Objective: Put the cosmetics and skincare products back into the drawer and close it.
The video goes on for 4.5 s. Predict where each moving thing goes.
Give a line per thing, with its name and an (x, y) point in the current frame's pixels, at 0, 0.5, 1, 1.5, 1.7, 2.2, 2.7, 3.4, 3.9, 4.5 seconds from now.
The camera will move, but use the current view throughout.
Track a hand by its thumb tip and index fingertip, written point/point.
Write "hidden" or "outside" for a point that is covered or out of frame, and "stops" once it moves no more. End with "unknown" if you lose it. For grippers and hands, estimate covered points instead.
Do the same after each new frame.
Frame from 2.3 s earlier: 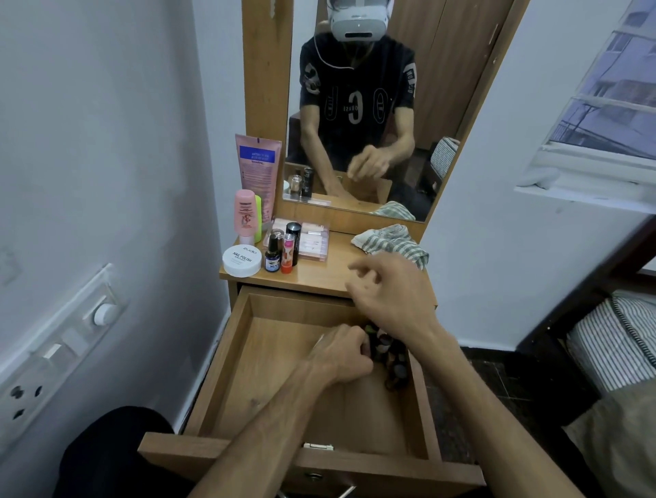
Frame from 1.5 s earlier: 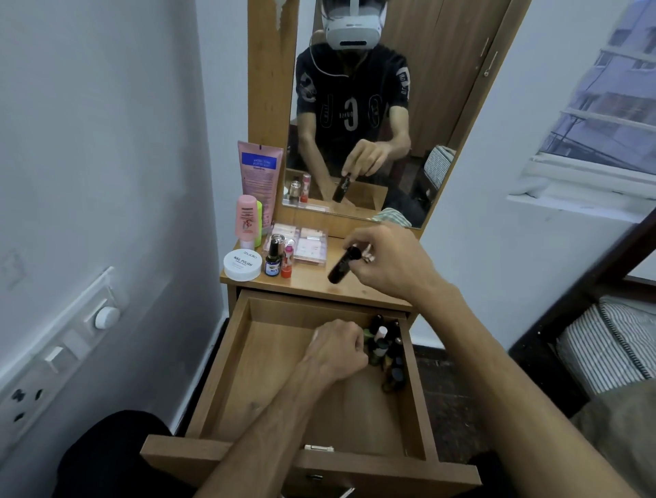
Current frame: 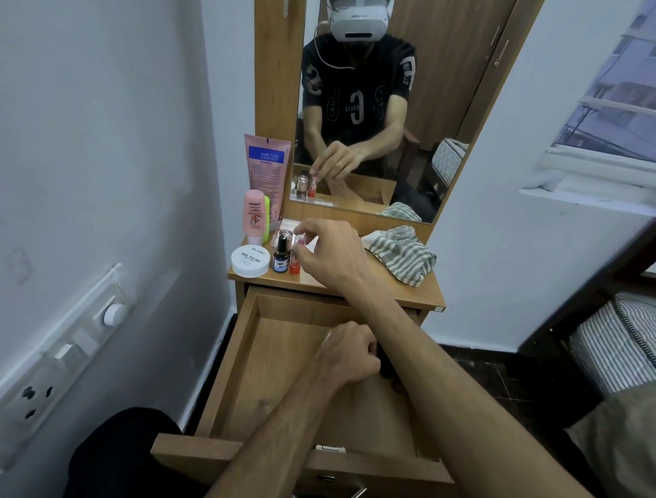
red and pink lip balm: (296, 257) (378, 319) (378, 330) stops
black nail polish bottle with blue label: (281, 257) (281, 257) (281, 257) (281, 257) (281, 255) (356, 296) (377, 351) hidden hidden hidden
small rose-gold capped bottle: (286, 239) (286, 239) (286, 239) (286, 239) (286, 239) (286, 239) (286, 239) (286, 239) (286, 248) (380, 349)
right hand: (297, 243)/(296, 231) (380, 307)/(380, 298) (384, 329)/(377, 322) (309, 261)/(309, 237) (276, 242)/(276, 226) (364, 274)/(359, 271) (379, 334)/(373, 331) (343, 290)/(340, 284) (290, 247)/(284, 229) (376, 334)/(375, 322)

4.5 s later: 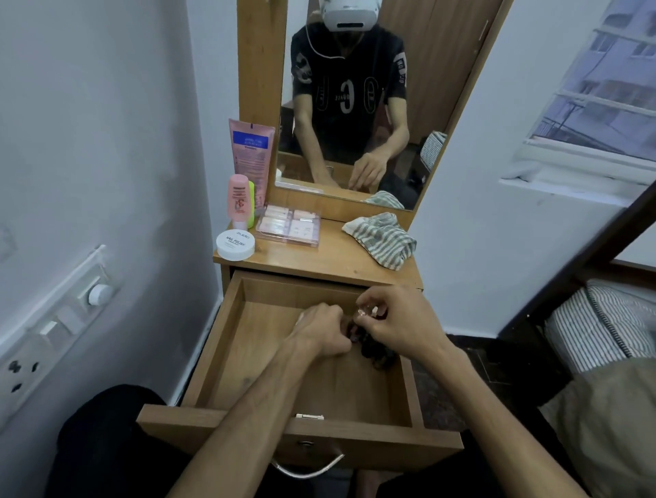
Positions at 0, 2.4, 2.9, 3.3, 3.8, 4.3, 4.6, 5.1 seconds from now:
round white jar: (236, 244) (347, 317) (362, 373) stops
clear box of press-on nails: (289, 226) (289, 226) (289, 226) (289, 226) (289, 226) (296, 244) (311, 288) (298, 336)
left hand: (344, 336)/(338, 328) (340, 331)/(330, 321) (333, 350)/(329, 355) (334, 346)/(330, 348) (328, 281)/(322, 286) (264, 255)/(267, 259) (271, 273)/(277, 287) (281, 319)/(286, 319)
right hand: (356, 313)/(356, 302) (351, 328)/(346, 307) (369, 387)/(357, 377) (363, 380)/(353, 375) (311, 245)/(309, 221) (301, 288)/(298, 244) (328, 315)/(319, 290) (322, 359)/(303, 335)

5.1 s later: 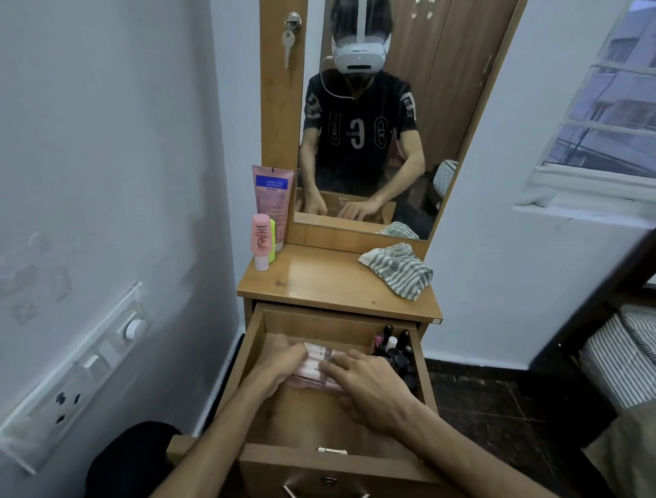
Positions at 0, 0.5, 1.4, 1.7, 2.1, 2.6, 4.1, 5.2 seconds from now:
clear box of press-on nails: (319, 368) (334, 361) stops
small pink bottle: (261, 240) (261, 240) (266, 246) (323, 312) (329, 405) (325, 400) (317, 401) (317, 401)
lime green roll-on bottle: (272, 240) (272, 240) (272, 240) (272, 240) (272, 240) (272, 240) (354, 345) (413, 434)
left hand: (301, 351)/(306, 351) (315, 357)/(314, 348) (275, 312)/(281, 318) (279, 310)/(283, 317) (311, 340)/(313, 347) (307, 343)/(311, 350) (296, 328)/(297, 332) (309, 342)/(311, 346)
right hand: (343, 391)/(324, 367) (352, 383)/(335, 361) (273, 243)/(261, 228) (329, 307)/(332, 299) (345, 401)/(348, 390) (344, 392)/(338, 380) (349, 344)/(345, 318) (412, 436)/(397, 403)

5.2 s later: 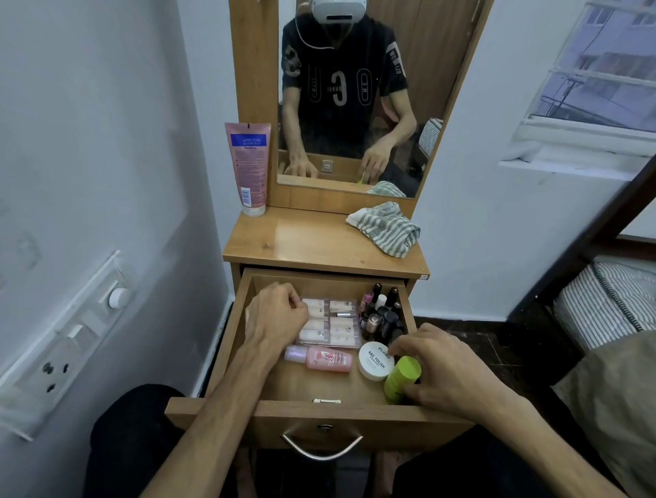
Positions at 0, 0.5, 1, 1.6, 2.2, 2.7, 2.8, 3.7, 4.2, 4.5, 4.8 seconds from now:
large pink tube with blue label: (250, 168) (250, 168) (250, 170) (333, 272) (306, 374) (299, 382) (299, 382) hidden hidden hidden hidden
wooden drawer with metal handle: (322, 350) (322, 350) (322, 350) (322, 350) (322, 350) (322, 350) (322, 350) (327, 323) (325, 288) (326, 283) (326, 282)
left hand: (299, 303)/(301, 306) (294, 290)/(292, 297) (281, 280)/(282, 287) (232, 282)/(242, 268) (242, 277)/(253, 286) (255, 282)/(261, 291) (264, 287)/(271, 290) (316, 347)/(325, 259) (318, 297)/(313, 254) (315, 285)/(311, 257) (310, 286)/(311, 257)
right hand: (401, 381)/(387, 353) (272, 190)/(282, 167) (260, 148)/(250, 142) (336, 218)/(322, 220) (277, 342)/(260, 350) (281, 350)/(258, 338) (287, 358)/(273, 340) (342, 353)/(336, 267) (344, 302)/(340, 255) (341, 300)/(341, 261) (333, 296)/(341, 260)

